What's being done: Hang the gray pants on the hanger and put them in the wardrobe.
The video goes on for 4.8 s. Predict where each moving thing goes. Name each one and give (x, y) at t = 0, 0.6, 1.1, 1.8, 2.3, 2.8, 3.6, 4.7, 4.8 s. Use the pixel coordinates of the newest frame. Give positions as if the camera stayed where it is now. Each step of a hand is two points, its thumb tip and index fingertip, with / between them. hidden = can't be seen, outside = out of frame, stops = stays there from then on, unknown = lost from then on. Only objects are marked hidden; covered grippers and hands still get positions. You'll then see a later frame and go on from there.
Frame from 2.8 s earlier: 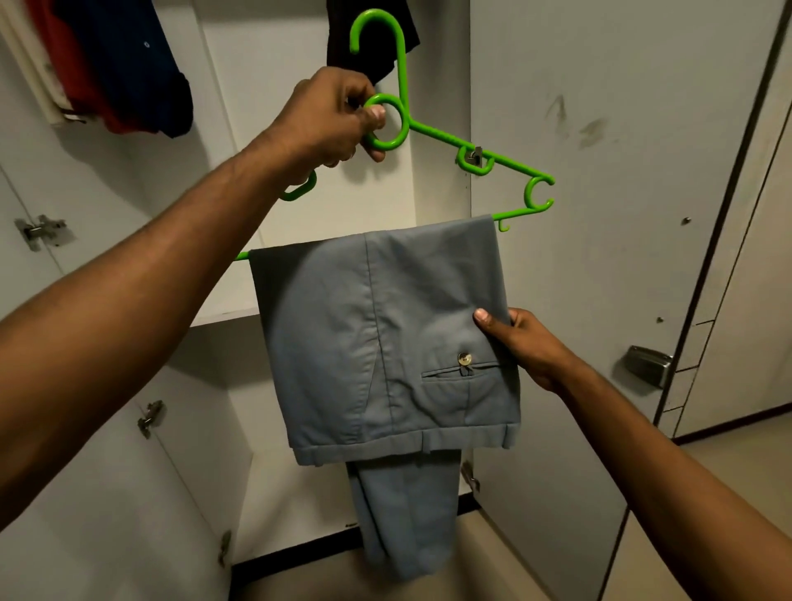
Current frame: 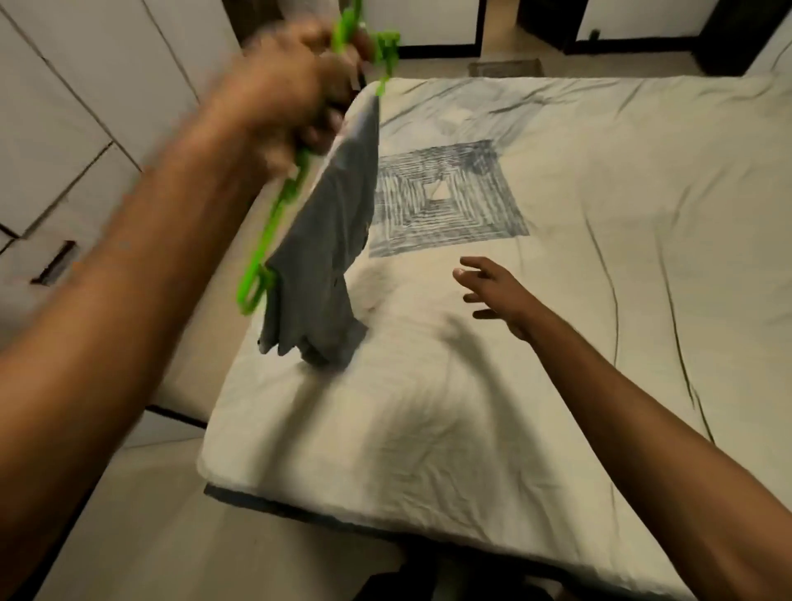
gray pants: hidden (516, 356) (537, 374) (524, 374) (510, 376) (515, 374) (616, 389) (682, 398) (687, 397)
green plastic hanger: hidden (645, 348) (675, 391) (662, 399) stops

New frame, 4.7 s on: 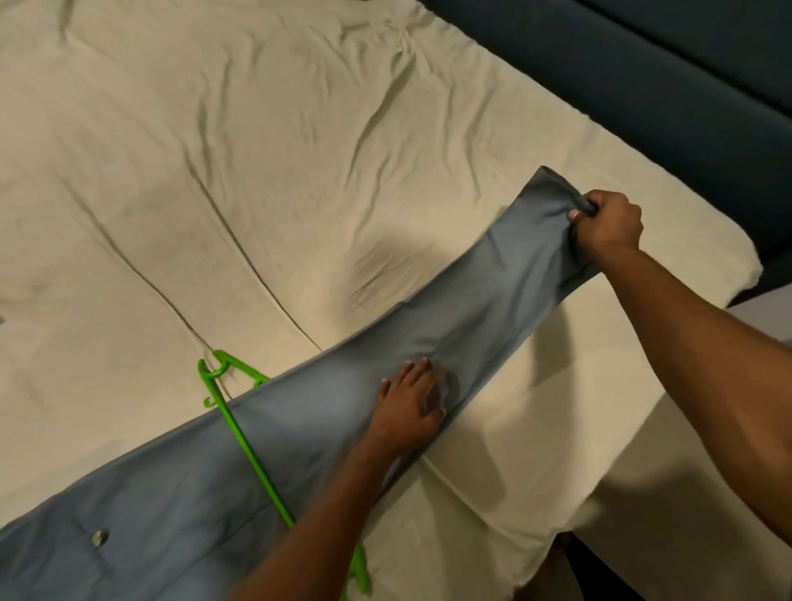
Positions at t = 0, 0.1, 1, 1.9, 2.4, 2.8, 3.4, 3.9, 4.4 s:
gray pants: (316, 427) (319, 423) (222, 498) (236, 499) (240, 500) (261, 479) (251, 490) (234, 509) (221, 523)
left hand: (444, 408)/(439, 364) (452, 403)/(450, 357) (305, 416)/(325, 425) (278, 450)/(278, 442) (258, 454)/(263, 453) (240, 460)/(243, 466) (188, 500)/(188, 506) (135, 545)/(133, 547) (122, 572)/(123, 591)
right hand: (574, 212)/(575, 214) (579, 210)/(580, 213) (314, 457)/(312, 438) (429, 352)/(449, 347) (426, 355)/(435, 359) (411, 361)/(426, 361) (387, 375)/(412, 372) (368, 397)/(397, 387) (360, 405)/(383, 395)

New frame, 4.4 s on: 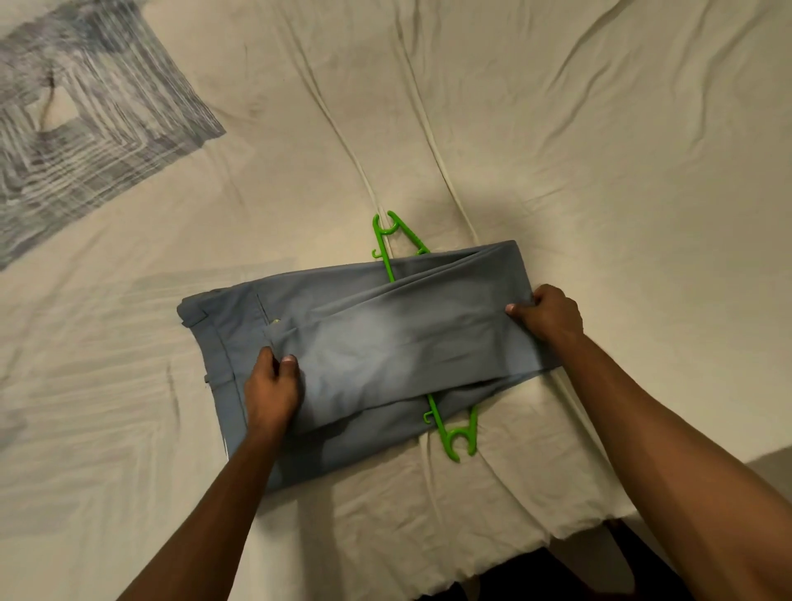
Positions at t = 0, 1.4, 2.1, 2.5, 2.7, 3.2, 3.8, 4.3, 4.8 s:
gray pants: (365, 353) (441, 331) (459, 341) (476, 338) (479, 334) (484, 332) (491, 333) stops
green plastic hanger: (434, 404) (390, 335) (369, 361) (383, 350) (389, 350) (411, 342) (432, 347) (435, 345) (455, 341)
left hand: (289, 356)/(287, 370) (379, 278)/(368, 278) (353, 292)/(344, 291) (370, 282)/(365, 282) (378, 284)/(372, 284) (400, 271)/(391, 275) (419, 281)/(415, 287) (415, 310)/(424, 298) (446, 353)/(433, 362)
right hand: (506, 306)/(529, 305) (600, 263)/(595, 261) (636, 277)/(633, 274) (648, 273)/(643, 270) (655, 276)/(651, 269) (667, 273)/(655, 268) (667, 288)/(669, 290) (430, 410)/(449, 394) (476, 411)/(485, 403)

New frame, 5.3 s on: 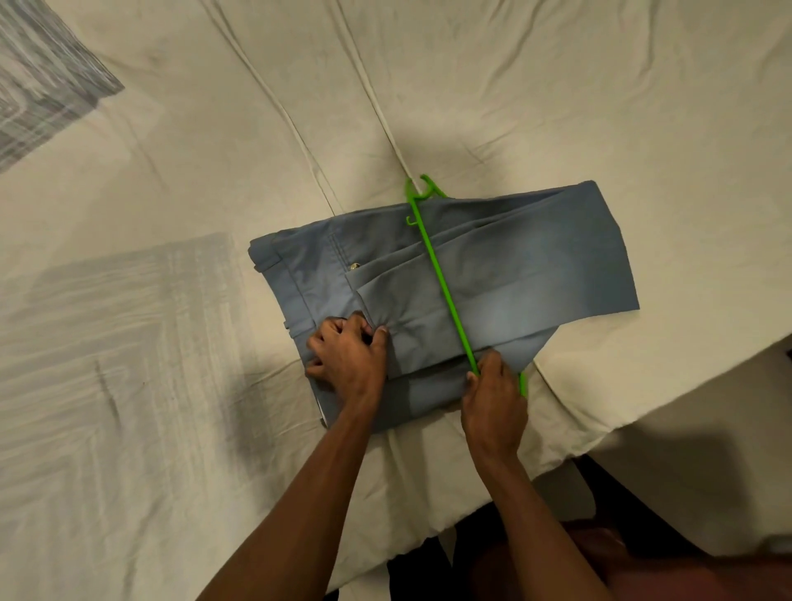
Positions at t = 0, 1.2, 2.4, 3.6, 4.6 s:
gray pants: (439, 291) (450, 288) (367, 315) (357, 316) hidden
green plastic hanger: (450, 297) (445, 306) (483, 292) (475, 244) hidden
left hand: (380, 324)/(365, 329) (446, 322)/(433, 280) (296, 313)/(283, 317) (470, 381)/(436, 289) unknown
right hand: (472, 382)/(482, 371) (636, 260)/(643, 262) (308, 366)/(320, 369) (503, 251)/(507, 266) unknown

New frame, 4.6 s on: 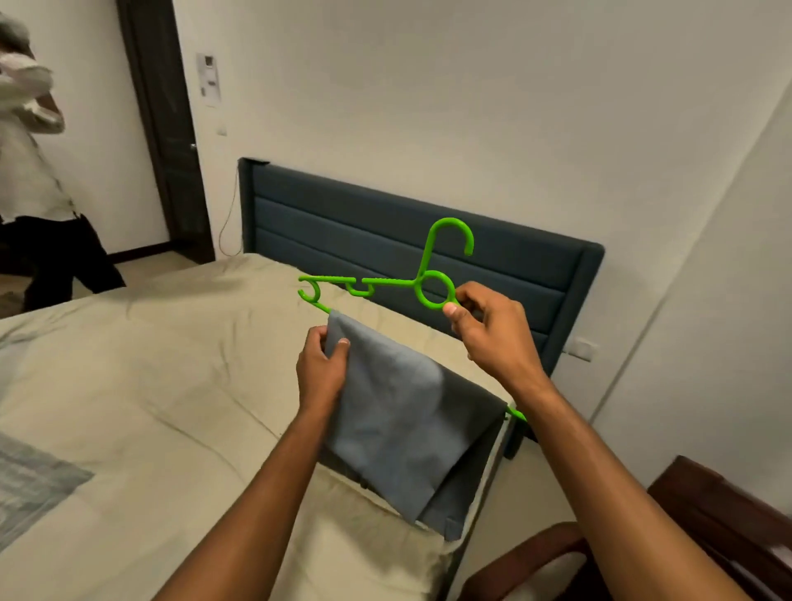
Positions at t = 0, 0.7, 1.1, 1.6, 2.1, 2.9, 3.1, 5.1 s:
gray pants: (408, 421) outside hidden hidden hidden hidden hidden hidden
green plastic hanger: (421, 307) outside hidden hidden hidden hidden hidden hidden
left hand: (342, 341)/(337, 337) (613, 324)/(545, 285) outside unknown
right hand: (447, 302)/(453, 311) outside unknown

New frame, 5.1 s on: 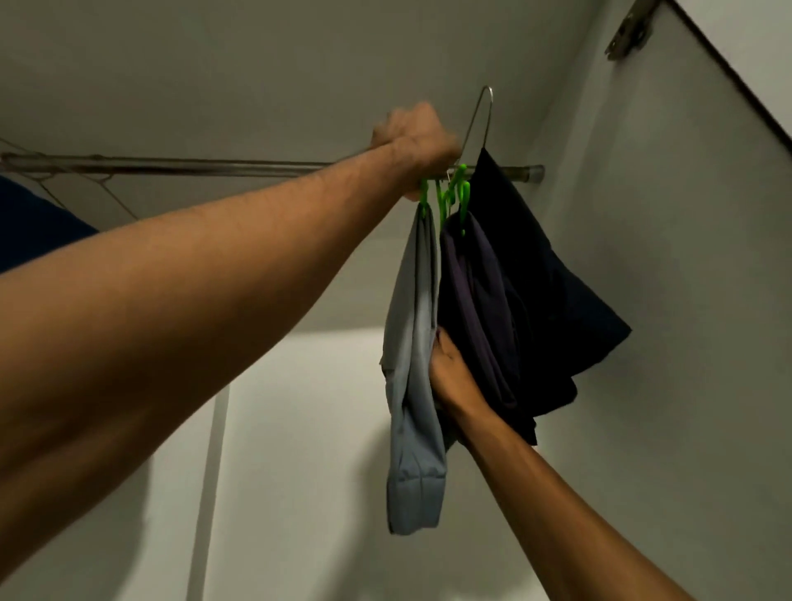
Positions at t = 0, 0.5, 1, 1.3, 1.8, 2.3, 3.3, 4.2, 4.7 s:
gray pants: (415, 372) (448, 339) (448, 339) (448, 339) (448, 339) (448, 339) (448, 339) hidden hidden
left hand: (436, 151)/(430, 159) (478, 410)/(455, 335) unknown
right hand: (425, 333)/(420, 318) (498, 511)/(476, 484) unknown

